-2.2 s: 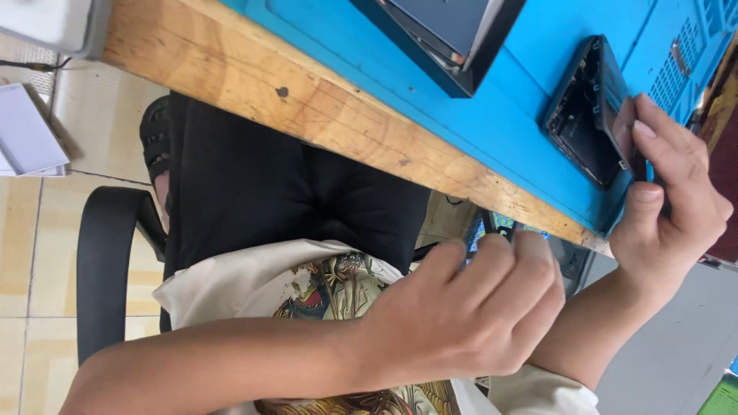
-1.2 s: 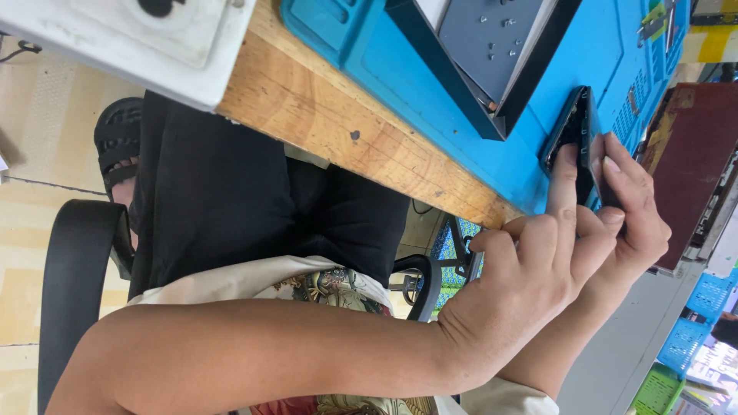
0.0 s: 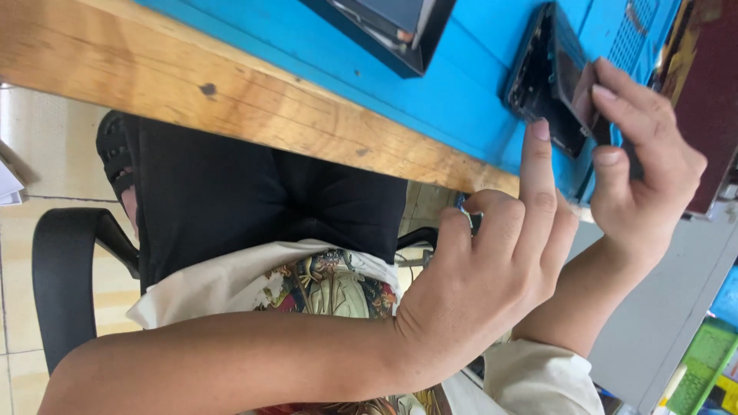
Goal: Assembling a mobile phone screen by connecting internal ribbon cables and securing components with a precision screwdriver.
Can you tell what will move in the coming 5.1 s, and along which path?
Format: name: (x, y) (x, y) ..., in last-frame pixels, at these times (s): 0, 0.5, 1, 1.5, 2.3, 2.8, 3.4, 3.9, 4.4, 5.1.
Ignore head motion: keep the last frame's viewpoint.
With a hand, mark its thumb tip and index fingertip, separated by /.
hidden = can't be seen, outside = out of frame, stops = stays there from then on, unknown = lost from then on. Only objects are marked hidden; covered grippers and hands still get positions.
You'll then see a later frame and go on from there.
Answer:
opened black smartphone: (553, 81) (561, 87) (660, 130) (691, 147) outside (725, 135) (718, 135) (702, 130) (697, 125) (712, 116)
left hand: (549, 209)/(523, 198) (641, 247)/(633, 237) outside outside outside outside outside outside outside outside
right hand: (603, 151)/(594, 95) (644, 158)/(618, 98) outside outside outside unknown

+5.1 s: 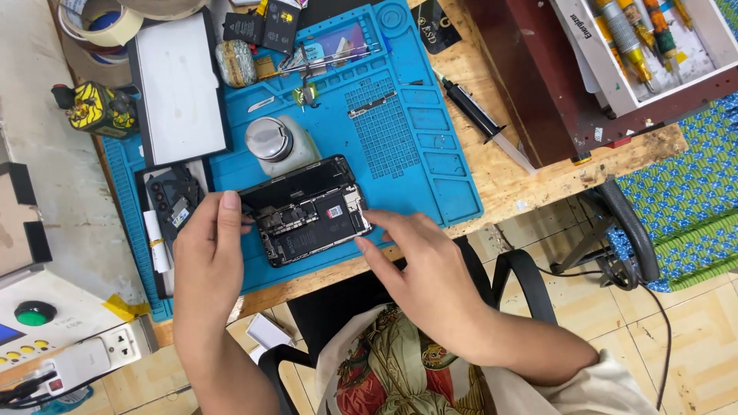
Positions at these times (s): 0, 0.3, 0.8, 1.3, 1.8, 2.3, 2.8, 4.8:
small metal connector bracket: (371, 105) (371, 105) (369, 105) (363, 108) (348, 152) (360, 161) (321, 277) (298, 232)
left hand: (231, 198)/(248, 218) (230, 195)/(247, 204) (224, 208)/(223, 195) (227, 204)/(236, 208) (223, 209)/(235, 211) (227, 212)/(227, 200) (274, 301)/(269, 287) (366, 295)/(366, 299)
right hand: (363, 251)/(363, 213) (393, 121)/(394, 117) (382, 100)/(387, 88) (370, 131)/(374, 132) (350, 176)/(357, 176) (358, 180)/(368, 180) (323, 296)/(316, 279) outside

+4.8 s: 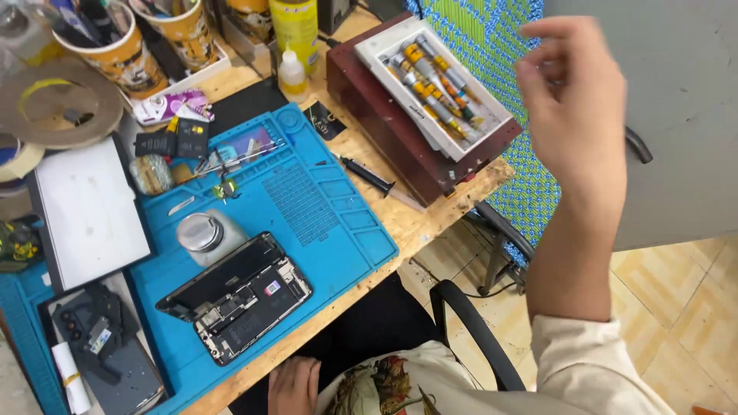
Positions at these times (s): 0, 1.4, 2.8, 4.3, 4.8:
silver and yellow precision screwdriver: hidden (497, 119) (310, 188) (350, 275) (352, 277)
left hand: (317, 364)/(318, 368) (366, 356)/(360, 341) (339, 296)/(337, 283) (295, 332)/(285, 328) (294, 329)/(282, 327)
right hand: (521, 70)/(526, 40) (487, 117)/(475, 108) (309, 209)/(312, 165) (332, 301)/(376, 235) (333, 300)/(372, 241)

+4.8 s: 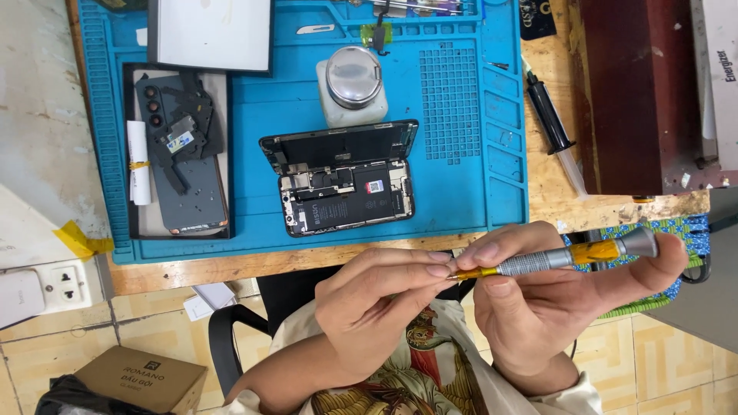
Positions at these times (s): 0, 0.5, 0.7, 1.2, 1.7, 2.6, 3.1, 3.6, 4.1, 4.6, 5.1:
silver and yellow precision screwdriver: (553, 258) (379, 165) (353, 153) (328, 136) (321, 137) (323, 151) (326, 156) (353, 171) (487, 158) (534, 125) (514, 233)
left hand: (448, 280)/(440, 272) (328, 215)/(303, 199) (319, 204)/(306, 178) (309, 192)/(308, 172) (306, 189)/(307, 170) (307, 189)/(304, 168) (301, 190)/(301, 166) (319, 195)/(316, 173) (330, 211)/(327, 194) (423, 286)/(424, 277) (445, 286)/(424, 262)
right hand: (487, 261)/(652, 240) (363, 173)/(394, 151) (343, 166)/(364, 144) (334, 153)/(318, 118) (327, 156)/(304, 118) (329, 173)/(313, 148) (334, 171)/(318, 155) (341, 186)/(337, 167) (445, 167)/(474, 149) (501, 145)/(589, 91) (478, 260)/(594, 181)

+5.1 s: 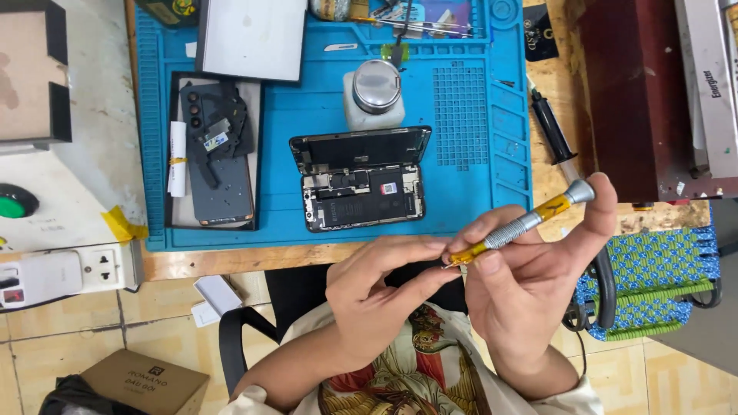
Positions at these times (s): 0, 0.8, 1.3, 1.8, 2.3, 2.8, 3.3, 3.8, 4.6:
silver and yellow precision screwdriver: (519, 227) (492, 233) (495, 235) (497, 237) (491, 235) (354, 160) (344, 151) (325, 160) (321, 155)
left hand: (456, 273)/(437, 249) (415, 276)/(403, 265) (413, 274)/(400, 261) (414, 274)/(400, 262) (409, 272)/(394, 256) (322, 217)/(314, 198) (310, 199)/(313, 177) stops
right hand: (486, 250)/(592, 181) (455, 257)/(570, 192) (455, 257)/(584, 203) (455, 258)/(583, 209) (451, 257)/(579, 204) (347, 174)/(362, 155) (339, 165)/(346, 144) (332, 175)/(321, 151) (331, 171)/(317, 154)

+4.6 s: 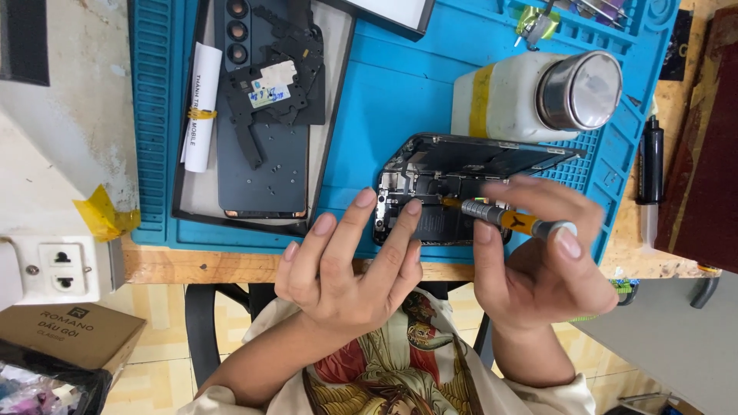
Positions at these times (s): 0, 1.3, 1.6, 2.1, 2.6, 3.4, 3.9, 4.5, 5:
small metal connector bracket: (415, 199) (406, 207) (401, 206) (422, 209) (422, 209) (422, 209) (422, 209) (422, 209) (415, 198)
silver and yellow precision screwdriver: (507, 218) (559, 261) (511, 251) outside outside (696, 366) (737, 408) (616, 293) (495, 227)
left hand: (418, 249)/(415, 204) (473, 275)/(448, 233) (473, 281)/(447, 245) (529, 384)/(539, 376) (594, 367)/(586, 327) (636, 412)/(643, 405) (611, 382)/(627, 378) (427, 286)/(415, 273) (413, 256)/(409, 208)
right hand: (487, 225)/(557, 247) (522, 259)/(581, 272) (502, 272)/(512, 220) (682, 218)/outside (681, 290)/outside (618, 358)/outside (631, 361)/outside (531, 267)/outside (454, 222)/(541, 248)

